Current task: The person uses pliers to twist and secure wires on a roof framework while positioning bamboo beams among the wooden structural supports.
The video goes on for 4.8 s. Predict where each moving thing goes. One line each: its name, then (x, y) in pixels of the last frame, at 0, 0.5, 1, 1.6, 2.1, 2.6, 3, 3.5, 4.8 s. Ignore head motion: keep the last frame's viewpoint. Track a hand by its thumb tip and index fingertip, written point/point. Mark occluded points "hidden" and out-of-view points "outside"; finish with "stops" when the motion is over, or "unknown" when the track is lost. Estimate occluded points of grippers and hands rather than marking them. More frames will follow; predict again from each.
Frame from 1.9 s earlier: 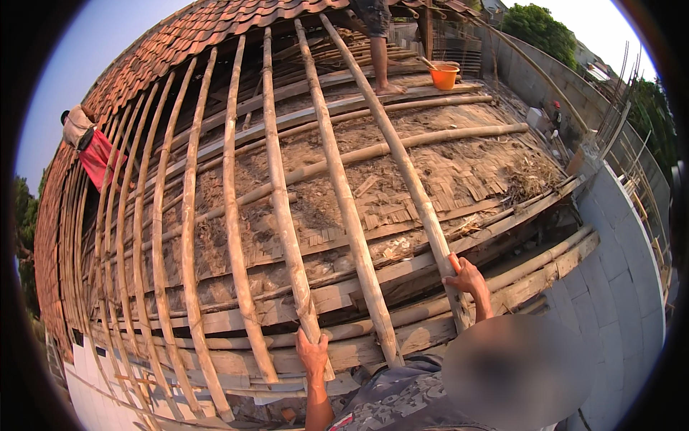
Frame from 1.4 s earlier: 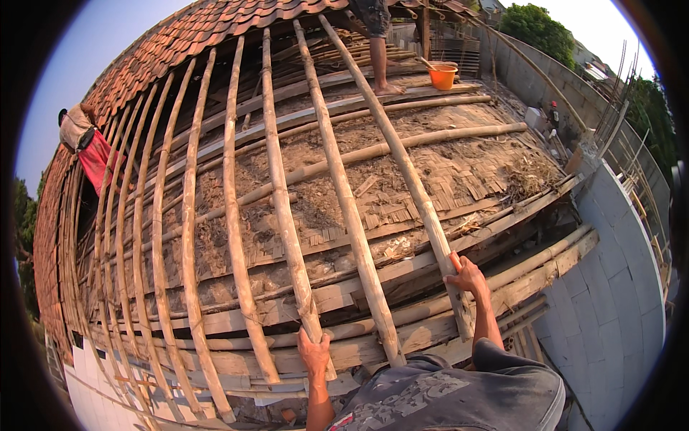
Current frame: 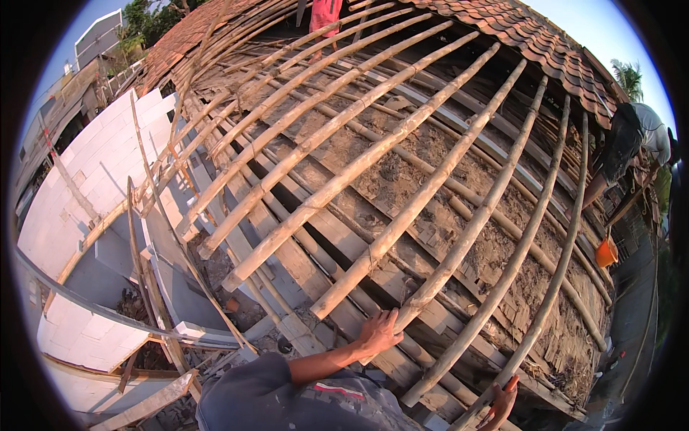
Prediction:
left hand: (401, 334)/(397, 309) (401, 332)/(396, 309) (381, 336)/(379, 310) (343, 300)/(331, 279) (342, 301)/(330, 285) (338, 300)/(327, 286) (334, 298)/(321, 278) (333, 297)/(322, 279) (338, 299)/(327, 285)

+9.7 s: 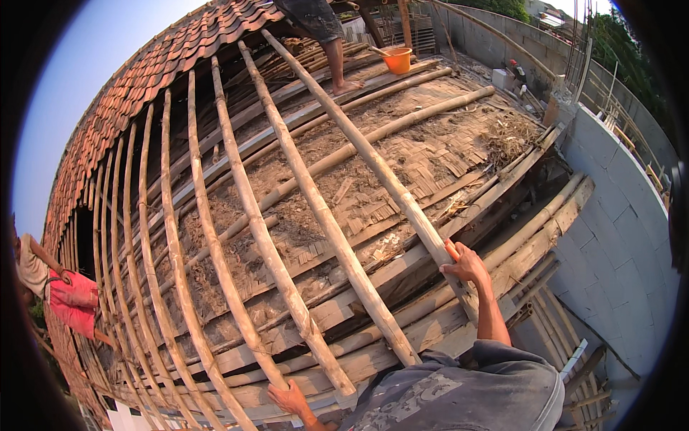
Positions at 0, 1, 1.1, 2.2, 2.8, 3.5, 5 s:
orange-handled pliers: (454, 254) (453, 255) (454, 255) (453, 256) (454, 255) (454, 255) (286, 317)
right hand: (444, 269)/(458, 256) (443, 269)/(456, 256) (443, 269)/(457, 256) (442, 270)/(455, 255) (443, 269)/(456, 255) (442, 270)/(453, 252) (276, 290)/(275, 301)

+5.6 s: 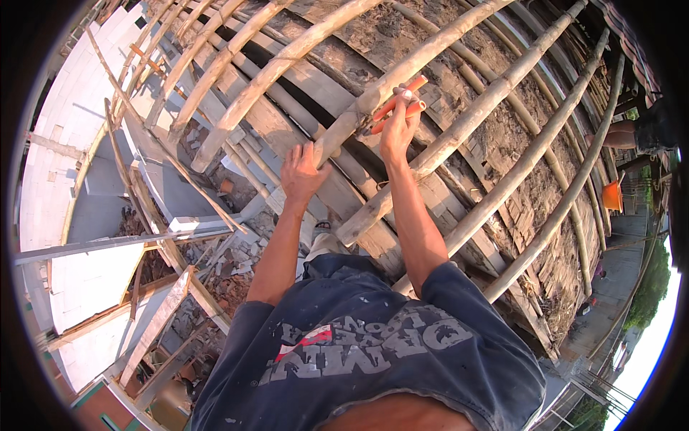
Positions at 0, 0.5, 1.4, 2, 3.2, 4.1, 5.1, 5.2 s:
orange-handled pliers: (390, 112) (391, 110) (410, 126) (393, 109) (399, 109) (403, 94) (397, 113) (392, 112)
right hand: (406, 92)/(394, 92) (403, 81)/(403, 87) (446, 94)/(428, 103) (406, 101)/(400, 96) (427, 100)/(418, 101) (409, 66)/(410, 79) (416, 120)/(413, 106) (407, 122)/(409, 105)

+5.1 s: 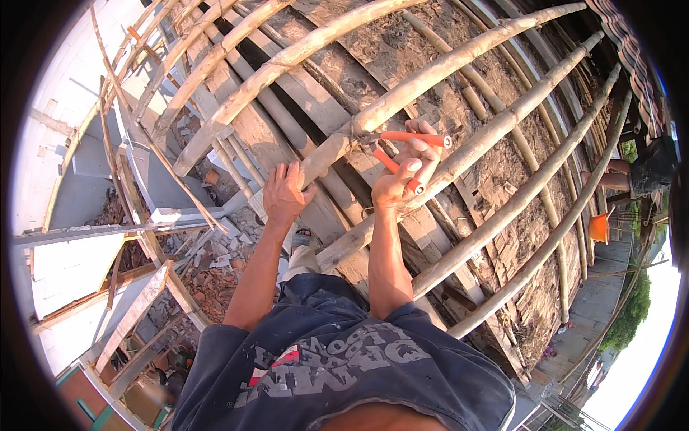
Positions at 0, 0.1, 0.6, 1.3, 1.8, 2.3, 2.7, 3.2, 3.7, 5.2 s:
orange-handled pliers: (394, 149) (389, 147) (393, 141) (406, 147) (388, 146) (373, 167) (380, 152) (413, 181) (402, 150) (411, 172)
right hand: (414, 161)/(413, 141) (404, 163)/(409, 140) (414, 130)/(404, 129) (454, 139)/(431, 132) (404, 153)/(406, 136) (367, 168)/(404, 147) (382, 135)/(383, 139) (461, 164)/(441, 162) (426, 152)/(411, 142) (461, 156)/(437, 156)

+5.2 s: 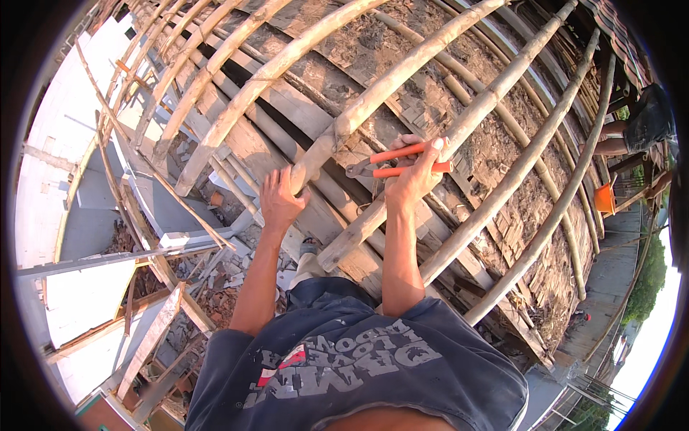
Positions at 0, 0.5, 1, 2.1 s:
orange-handled pliers: (396, 164) (448, 265) (449, 276) (439, 284)
left hand: (307, 191)/(292, 167) (345, 144)/(340, 124) (343, 144)/(346, 133) (303, 124)/(318, 119)
right hand: (441, 141)/(419, 145) (486, 251)/(469, 263) (488, 267)/(471, 277) (478, 268)/(459, 281)

